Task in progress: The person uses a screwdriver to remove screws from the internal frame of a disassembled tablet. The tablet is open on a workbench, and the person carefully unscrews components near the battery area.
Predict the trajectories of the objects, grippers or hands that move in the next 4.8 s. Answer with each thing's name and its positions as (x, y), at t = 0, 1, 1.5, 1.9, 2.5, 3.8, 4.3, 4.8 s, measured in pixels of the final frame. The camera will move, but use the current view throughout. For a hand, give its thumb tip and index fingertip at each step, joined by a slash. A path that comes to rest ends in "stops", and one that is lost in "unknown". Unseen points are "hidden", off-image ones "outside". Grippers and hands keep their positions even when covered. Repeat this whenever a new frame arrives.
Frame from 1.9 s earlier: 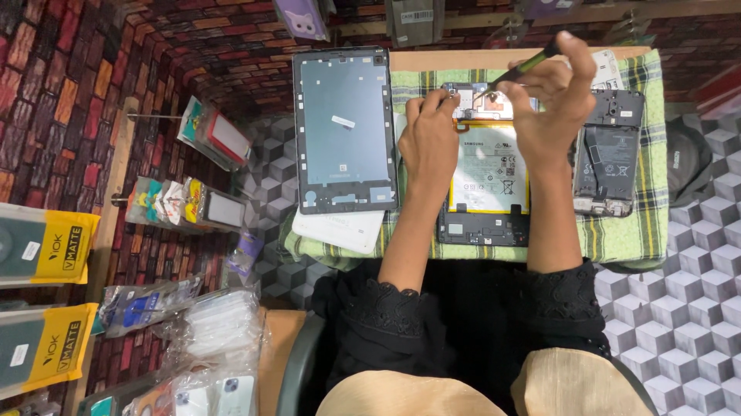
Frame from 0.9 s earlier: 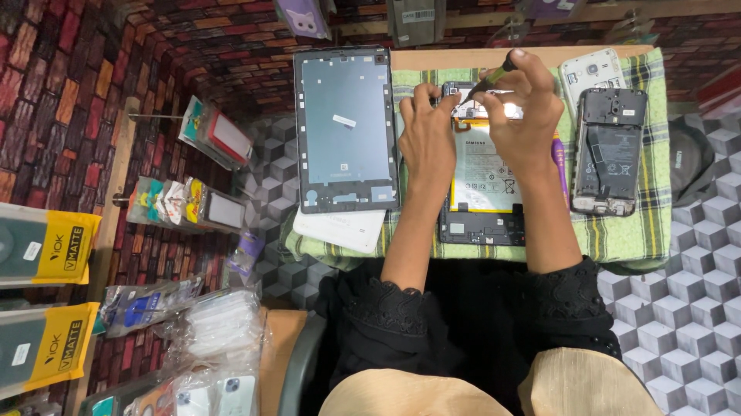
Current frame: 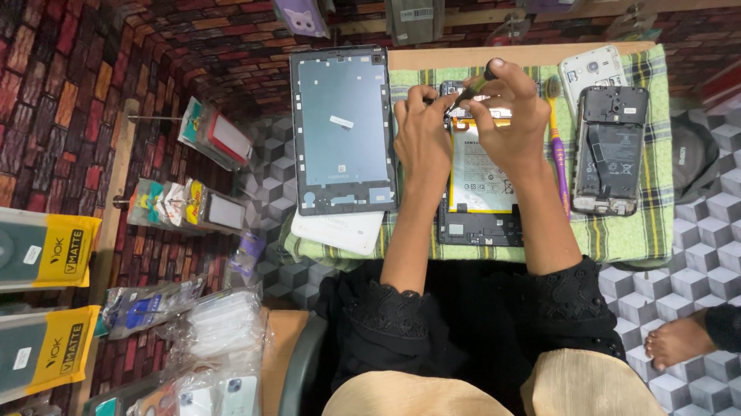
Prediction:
green and black screwdriver: (476, 84) (472, 87) (478, 78) (522, 66) (482, 82) (524, 64) (528, 65) (531, 63)
left hand: (439, 127)/(454, 96) (438, 127)/(454, 96) (437, 123)/(453, 98) (433, 124)/(455, 96) (438, 131)/(452, 96) (458, 101)/(457, 89) (458, 97)/(453, 94) (455, 95)/(452, 92)
right hand: (465, 98)/(498, 62) (461, 92)/(494, 60) (462, 95)/(502, 55) (503, 74)/(564, 41) (471, 93)/(506, 56) (503, 74)/(578, 44) (504, 70)/(584, 43) (507, 70)/(588, 44)

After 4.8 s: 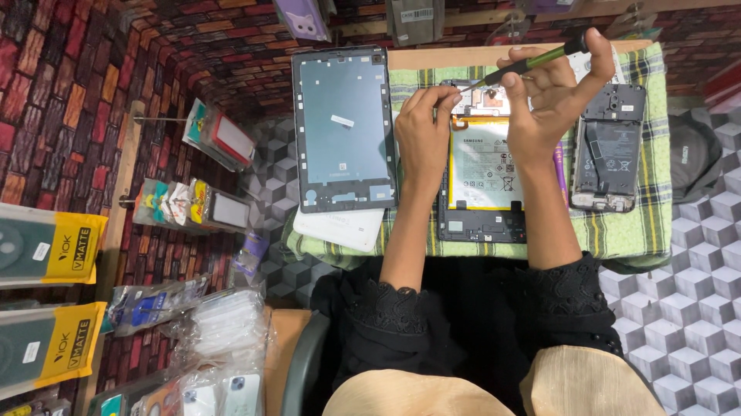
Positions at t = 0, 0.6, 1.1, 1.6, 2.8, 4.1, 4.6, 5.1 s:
right hand: (507, 69)/(586, 43) (510, 69)/(591, 42) (510, 69)/(592, 44) (509, 70)/(593, 39) (511, 72)/(600, 43) (514, 70)/(601, 48) (511, 71)/(600, 47) (510, 74)/(595, 50)

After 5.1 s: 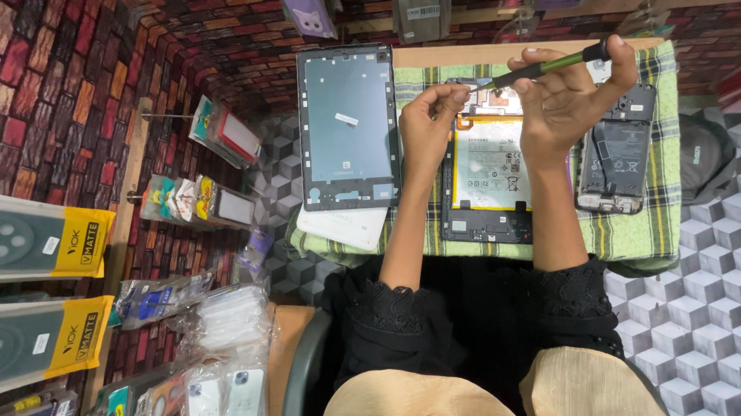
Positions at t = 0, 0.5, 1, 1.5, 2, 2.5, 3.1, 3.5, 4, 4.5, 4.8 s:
green and black screwdriver: (546, 67) (545, 68) (541, 67) (525, 57) (522, 56) (517, 51) (521, 45) stops
left hand: (466, 93)/(466, 89) (464, 93)/(466, 90) (452, 85)/(459, 80) (454, 111)/(463, 88) (454, 120)/(464, 87) (461, 117)/(468, 88) (466, 117)/(471, 91) (466, 117)/(468, 92) (457, 121)/(472, 91) (455, 118)/(460, 79) (452, 107)/(446, 71)
right hand: (517, 72)/(604, 48) (517, 74)/(603, 50) (516, 72)/(601, 47) (512, 65)/(562, 33) (513, 65)/(551, 34) (514, 56)/(547, 17) (515, 51)/(555, 16) (491, 56)/(547, 16) (513, 56)/(562, 21) (510, 53)/(550, 22) (505, 57)/(555, 22)

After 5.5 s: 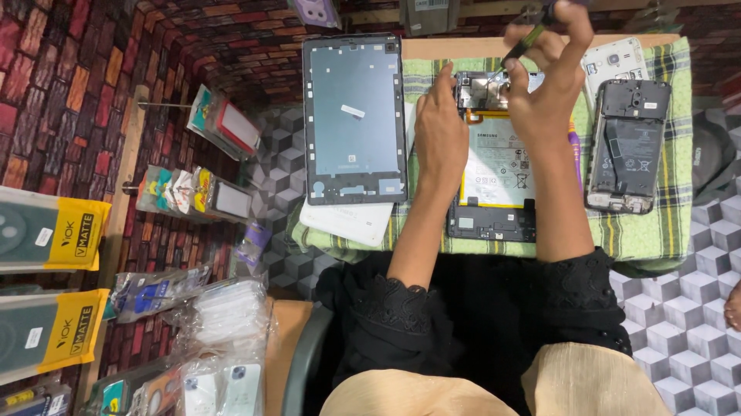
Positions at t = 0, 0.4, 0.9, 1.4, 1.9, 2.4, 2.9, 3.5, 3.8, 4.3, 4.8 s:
green and black screwdriver: (527, 43) (531, 42) (536, 41) (528, 41) (531, 48) (534, 41) (529, 42) (542, 43) (538, 44) (537, 44) (563, 38)
left hand: (448, 113)/(445, 65) (453, 108)/(448, 65) (458, 107)/(452, 68) (464, 101)/(456, 69) (482, 104)/(480, 80) (385, 177)/(384, 160) (398, 169)/(398, 155) (400, 167)/(398, 163) (400, 165)/(398, 159) (402, 162)/(400, 160) (488, 94)/(480, 92)
right hand: (511, 58)/(561, 17) (519, 52)/(564, 12) (513, 49)/(576, 16) (513, 58)/(565, 18) (508, 54)/(574, 16) (519, 52)/(574, 22) (516, 57)/(569, 21) (521, 47)/(588, 19) (520, 51)/(580, 19) (519, 52)/(579, 18) (539, 41)/(634, 18)

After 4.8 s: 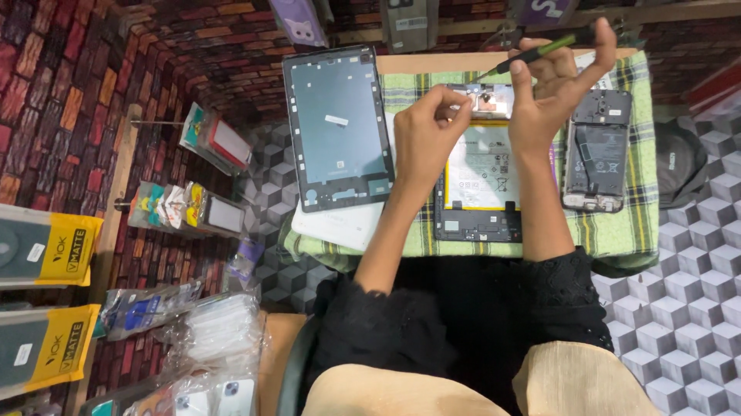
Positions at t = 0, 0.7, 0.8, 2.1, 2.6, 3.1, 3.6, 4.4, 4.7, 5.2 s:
green and black screwdriver: (536, 53) (542, 56) (535, 59) (531, 63) (506, 71) (493, 79) stops
left hand: (469, 106)/(462, 104) (448, 84)/(436, 77) (450, 85)/(438, 77) (457, 82)/(451, 77) (448, 103)/(443, 103) stops
right hand: (514, 57)/(599, 34) (515, 61)/(604, 44) (511, 64)/(600, 43) (505, 70)/(592, 46) (489, 84)/(542, 42) (481, 89)/(521, 48) (485, 92)/(511, 55) (469, 86)/(513, 51) (475, 79)/(513, 50) (482, 90)/(515, 56)

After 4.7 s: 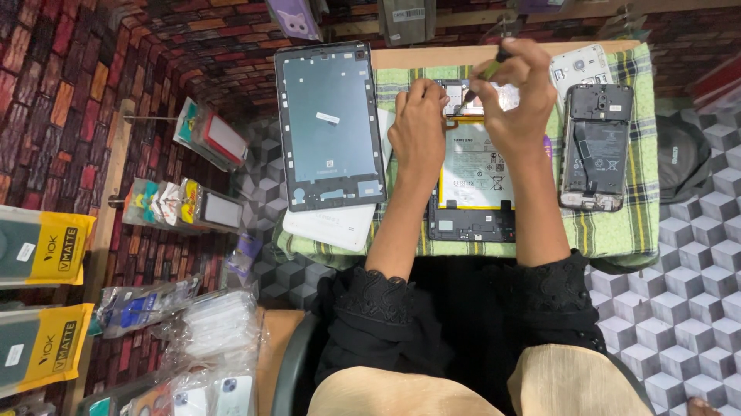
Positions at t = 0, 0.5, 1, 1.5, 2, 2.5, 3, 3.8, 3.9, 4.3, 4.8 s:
green and black screwdriver: (485, 75) (488, 74) (488, 77) (493, 70) (493, 68) (495, 66) (498, 67) (499, 69) (505, 68) (505, 73) (517, 70)
left hand: (444, 101)/(441, 99) (446, 100)/(441, 97) (446, 99)/(441, 98) (437, 111)/(445, 84) (381, 185)/(372, 175) (383, 189)/(380, 180) (369, 180)/(358, 171) (369, 118)/(360, 112) (455, 105)/(444, 96) (450, 83)/(443, 80) (449, 90)/(444, 78)
right hand: (474, 73)/(512, 43) (481, 84)/(514, 49) (460, 83)/(514, 47) (476, 78)/(521, 45) (479, 80)/(522, 44) (479, 80)/(521, 42) (478, 75)/(523, 34) (486, 68)/(529, 32) (493, 67)/(539, 31) (484, 74)/(539, 37) (494, 65)/(557, 41)

